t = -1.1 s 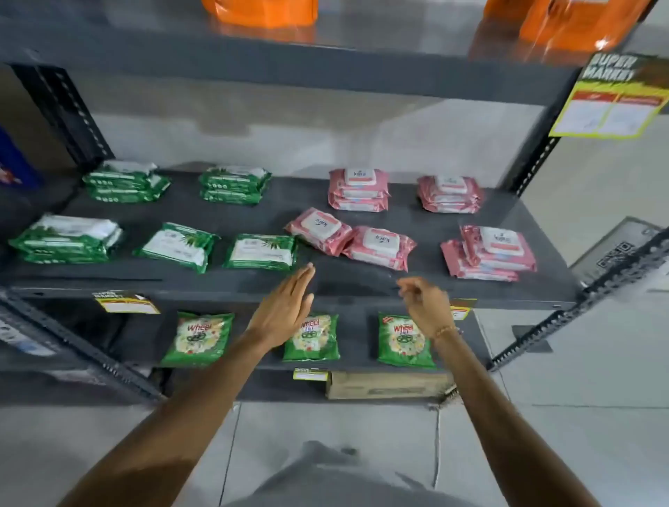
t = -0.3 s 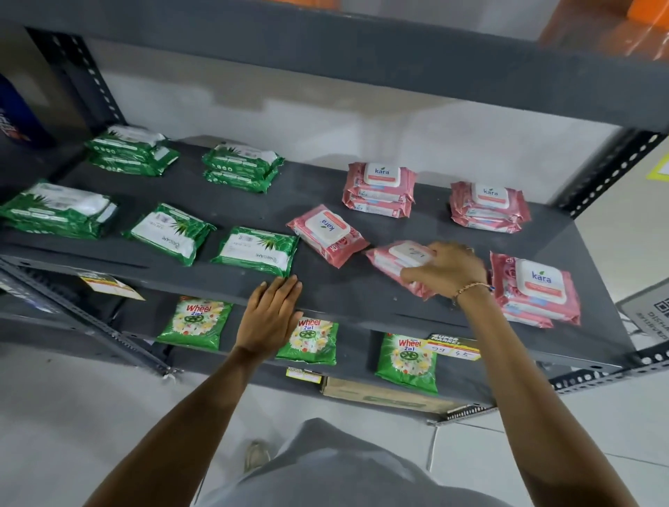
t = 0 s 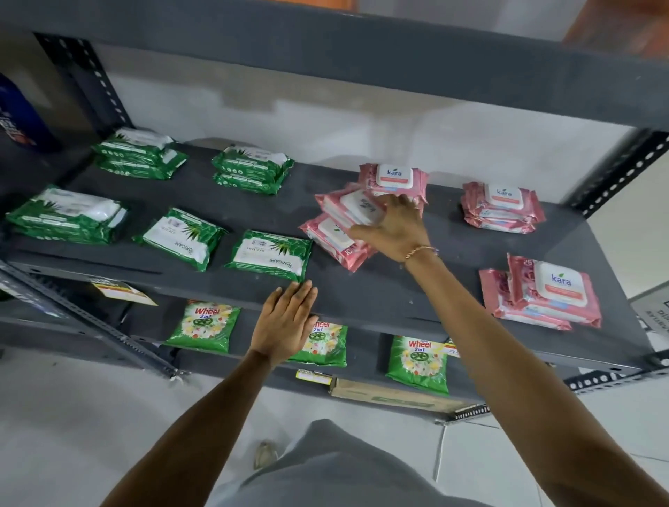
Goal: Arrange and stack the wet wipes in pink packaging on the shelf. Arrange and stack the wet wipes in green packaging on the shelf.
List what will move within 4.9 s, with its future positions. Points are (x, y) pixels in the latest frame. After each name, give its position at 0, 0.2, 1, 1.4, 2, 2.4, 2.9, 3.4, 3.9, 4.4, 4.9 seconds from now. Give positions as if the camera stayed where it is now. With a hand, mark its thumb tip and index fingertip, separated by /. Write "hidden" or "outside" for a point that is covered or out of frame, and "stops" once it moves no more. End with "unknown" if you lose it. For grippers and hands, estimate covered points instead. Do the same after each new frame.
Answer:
pink wet wipes pack: (355, 207) (334, 217) (371, 238) (379, 250) (390, 250) (395, 255) stops
pink wet wipes pack: (337, 240) (337, 240) (370, 270) (370, 277) (385, 278) (390, 284) stops
green wet wipes pack: (271, 256) (271, 256) (271, 256) (271, 256) (271, 256) (271, 256) (271, 256) (271, 256) (258, 254) (256, 230) (164, 226)
left hand: (314, 308)/(308, 291) (314, 310)/(310, 291) (349, 240)/(355, 263) (362, 265)/(352, 283) (366, 240)/(365, 251) (372, 241)/(377, 256) (374, 240)/(378, 256) (305, 234)/(303, 223) (126, 294)/(121, 271) (134, 282)/(138, 267) (136, 281)/(138, 261)
right hand: (348, 229)/(375, 204) (329, 238)/(358, 205) (368, 242)/(373, 257) (387, 223)/(391, 220) (397, 238)/(406, 260) (405, 246)/(407, 274) (405, 248)/(408, 276) (426, 219)/(445, 223) (254, 280)/(269, 233) (242, 237)/(267, 225) (159, 249)/(177, 211)

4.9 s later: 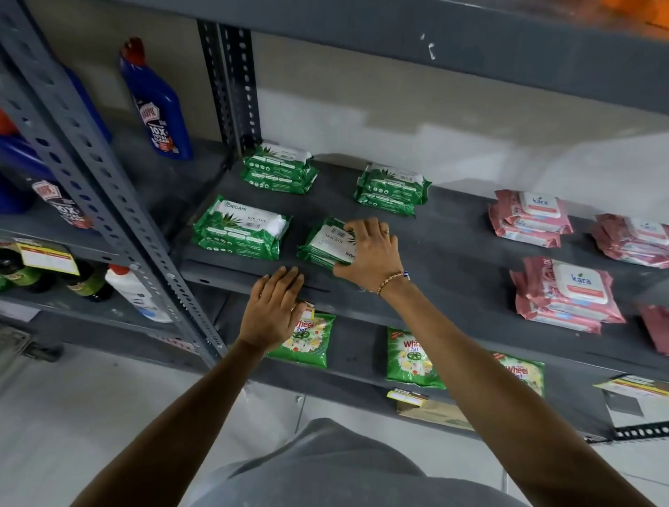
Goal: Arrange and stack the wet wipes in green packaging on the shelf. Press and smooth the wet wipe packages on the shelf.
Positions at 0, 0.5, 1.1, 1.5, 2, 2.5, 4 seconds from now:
green wet wipes pack: (341, 245) (347, 248) (358, 251) (366, 252) (384, 253) stops
green wet wipes pack: (326, 258) (344, 270) (362, 276) (369, 276) (379, 279) stops
left hand: (302, 298)/(297, 276) (337, 239)/(323, 258) (322, 268)/(331, 278) (345, 243)/(337, 254) (362, 239)/(356, 246) (375, 219)/(352, 207) (414, 238)/(398, 212)
right hand: (335, 267)/(348, 230) (354, 242)/(368, 237) (372, 223)/(386, 227) (383, 244)/(395, 256) (397, 250)/(405, 273) (427, 244)/(433, 274) (581, 268)/(569, 263)

